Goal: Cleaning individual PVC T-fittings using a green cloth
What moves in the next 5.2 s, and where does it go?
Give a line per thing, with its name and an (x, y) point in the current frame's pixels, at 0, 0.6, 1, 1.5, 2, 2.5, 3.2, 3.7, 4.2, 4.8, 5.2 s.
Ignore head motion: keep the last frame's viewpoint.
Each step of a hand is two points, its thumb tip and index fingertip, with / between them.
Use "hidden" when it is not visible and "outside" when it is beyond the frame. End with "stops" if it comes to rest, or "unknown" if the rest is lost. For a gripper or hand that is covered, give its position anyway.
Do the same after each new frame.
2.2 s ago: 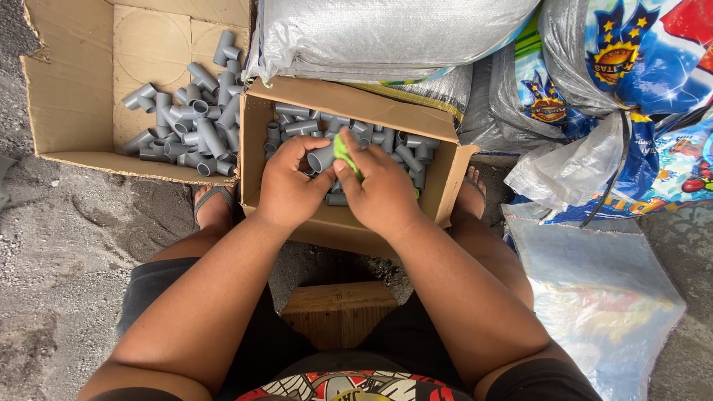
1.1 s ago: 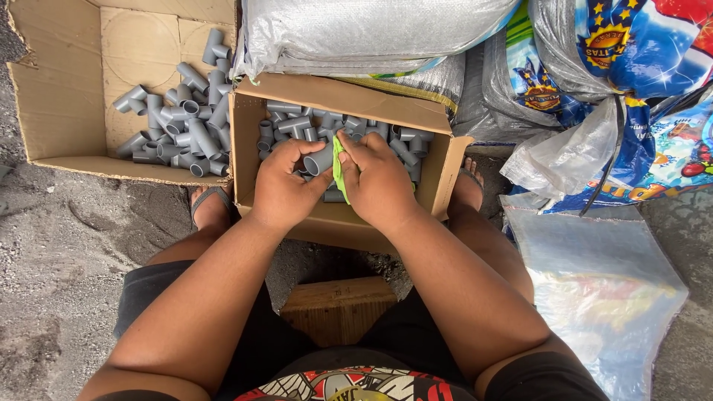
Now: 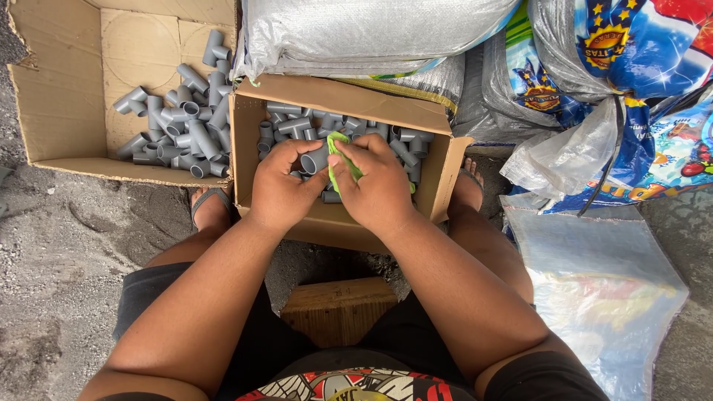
green cloth: (340, 154) (346, 155) (339, 154) (347, 153) (335, 148) (327, 152) (320, 142) (316, 143) (332, 148) (326, 152) (326, 159)
gray PVC T-fitting: (321, 157) (326, 156) (324, 159) (327, 158) (321, 157) (313, 156) (311, 146) (305, 150) (309, 148) (309, 149) (303, 147)
left hand: (328, 162)/(316, 143) (332, 163)/(318, 142) (333, 165)/(319, 145) (333, 165)/(318, 144) (328, 161)/(318, 143) (321, 163)/(306, 144) (318, 155)/(305, 134) (317, 151)/(299, 136) (317, 154)/(300, 137) (320, 156)/(306, 139) (306, 142)/(298, 140)
right hand: (339, 155)/(336, 143) (349, 151)/(342, 139) (343, 157)/(336, 147) (351, 152)/(346, 143) (339, 162)/(333, 148) (328, 164)/(323, 153) (324, 158)/(317, 139) (322, 155)/(309, 142) (336, 139)/(329, 128) (331, 142)/(325, 132) (330, 155)/(323, 143)

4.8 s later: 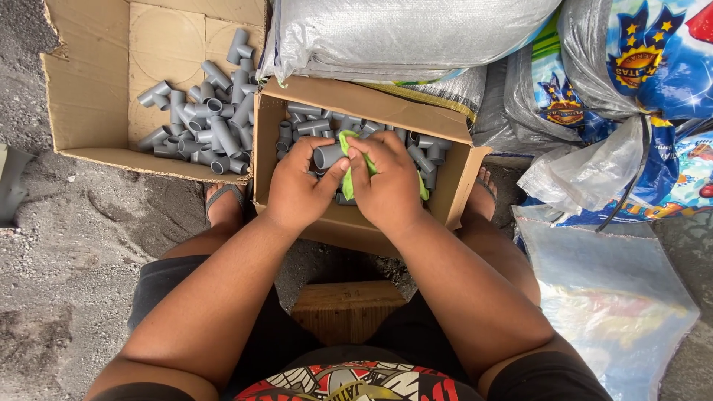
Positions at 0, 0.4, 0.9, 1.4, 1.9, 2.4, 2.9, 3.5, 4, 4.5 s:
gray PVC T-fitting: (332, 155) (326, 153) (339, 146) (343, 145) (341, 146) (336, 145) (339, 158) stops
left hand: (343, 161)/(330, 144) (330, 147)/(321, 145) (340, 161)/(328, 145) (339, 160)/(325, 146) (342, 163)/(325, 149) (339, 156)/(322, 143) (344, 167)/(330, 152) stops
right hand: (356, 149)/(350, 139) (354, 162)/(347, 150) (361, 154)/(358, 145) (368, 154)/(365, 147) (363, 150)/(356, 139) (358, 157)/(345, 143) (370, 150)/(361, 137) (351, 168)/(341, 155) (356, 163)/(344, 147) (368, 152)/(359, 139)

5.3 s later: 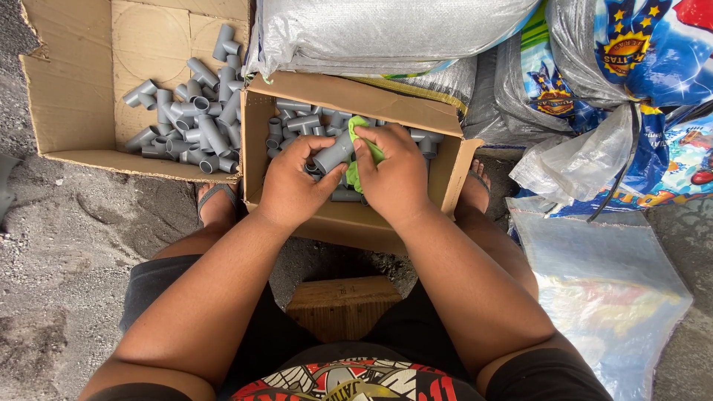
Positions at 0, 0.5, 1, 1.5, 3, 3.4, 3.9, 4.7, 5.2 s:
green cloth: (359, 145) (341, 146) (338, 148) (334, 165) (346, 169) (344, 168) (334, 179) (336, 156) (325, 176)
gray PVC T-fitting: (335, 153) (324, 155) (322, 154) (318, 159) (319, 149) (321, 146) (323, 154) (317, 162) (304, 165)
left hand: (341, 164)/(331, 140) (337, 157)/(322, 137) (333, 162)/(324, 138) (320, 152)/(320, 131) (312, 141)/(325, 148) (308, 145)/(324, 134) (309, 141)/(328, 132) (340, 160)/(333, 132) (330, 159)/(314, 133)
right hand: (365, 141)/(356, 128) (343, 158)/(337, 143) (341, 154)/(333, 136) (334, 163)/(327, 150) (333, 171)/(330, 166) (330, 171)/(328, 167) (324, 173)/(320, 169) (344, 161)/(329, 142) (324, 167)/(309, 158)

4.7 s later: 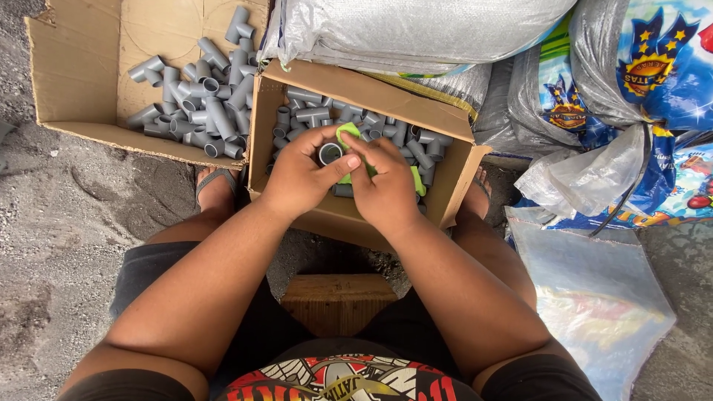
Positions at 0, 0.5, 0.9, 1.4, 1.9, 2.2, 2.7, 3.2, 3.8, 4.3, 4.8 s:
green cloth: (351, 150) (338, 170) (338, 159) (332, 146) (347, 140) (332, 154) (340, 146) (353, 147) (355, 151) (337, 142) (342, 168)
gray PVC T-fitting: (331, 155) (316, 157) (315, 156) (310, 144) (326, 125) (317, 120) (323, 120) (339, 137) (349, 114) (332, 109) (336, 116)
left hand: (355, 155)/(349, 126) (344, 153)/(329, 126) (347, 162)/(323, 125) (340, 143)/(323, 120) (332, 142)/(325, 115) (317, 130)/(312, 113) (319, 123)/(313, 133) (337, 121)/(342, 142) (336, 122)/(346, 125) (321, 114)/(339, 120) (327, 123)/(336, 126)
right hand: (358, 157)/(346, 136) (337, 161)/(323, 150) (339, 160)/(323, 144) (336, 152)/(323, 132) (345, 141)/(349, 104) (308, 172)/(336, 117) (329, 163)/(349, 102) (354, 133)/(351, 110) (352, 142)/(371, 106) (339, 162)/(329, 129) (347, 147)/(336, 131)

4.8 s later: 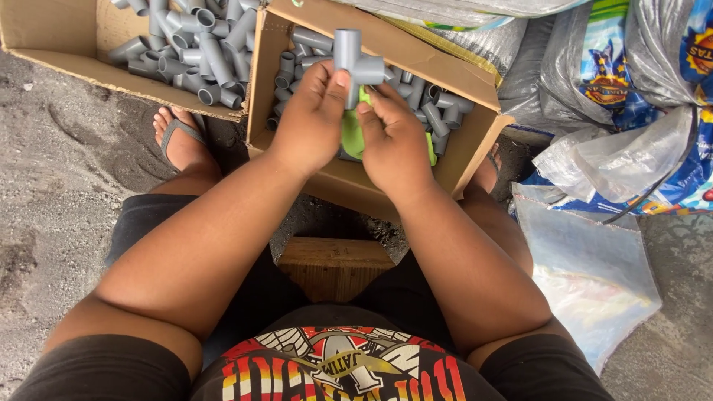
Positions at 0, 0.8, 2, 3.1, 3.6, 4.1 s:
green cloth: (355, 128) (359, 120) (449, 148) (438, 153) (423, 118) (366, 99)
gray PVC T-fitting: (353, 66) (210, 52) hidden hidden hidden hidden
left hand: (343, 74)/(352, 79) (227, 77)/(206, 59) (322, 142)/(331, 118) (342, 106)/(340, 112) (366, 96)/(353, 89) (363, 116)/(349, 81)
right hand: (364, 104)/(351, 84) (376, 83)/(364, 91) (451, 159)/(452, 131) (449, 116)/(439, 106) (429, 109)/(429, 80) (368, 115)/(355, 93)

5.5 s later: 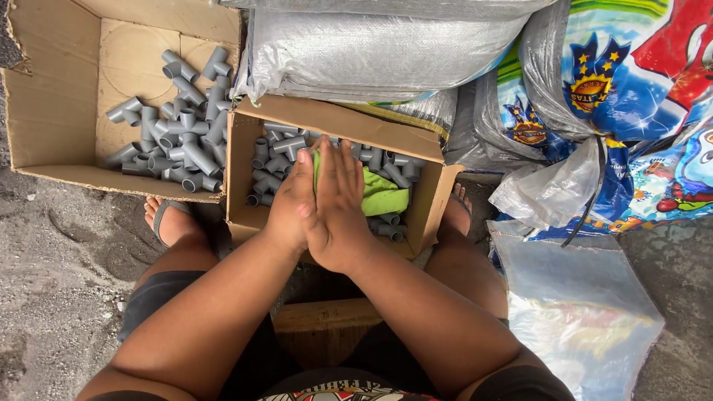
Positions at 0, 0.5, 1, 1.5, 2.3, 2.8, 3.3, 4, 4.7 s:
green cloth: (377, 192) (371, 193) (371, 195) (364, 192) (331, 195) (327, 189) (323, 179) stops
gray PVC T-fitting: hidden hidden (300, 153) (311, 157) (318, 158) (317, 160) (295, 164) hidden hidden
left hand: (313, 156)/(323, 136) (300, 142)/(303, 131) (308, 160)/(311, 134) (299, 154)/(313, 131) (318, 164)/(313, 135) (317, 158)/(312, 145) (274, 136)/(302, 146) (295, 142)/(309, 145) (290, 155)/(301, 148)
right hand: (298, 202)/(323, 146) (280, 218)/(312, 152) (275, 224)/(304, 155) (296, 184)/(317, 141) (328, 145)/(335, 147) (346, 151)/(328, 143) (303, 185)/(291, 153) (312, 172)/(300, 169) (308, 183)/(297, 176)

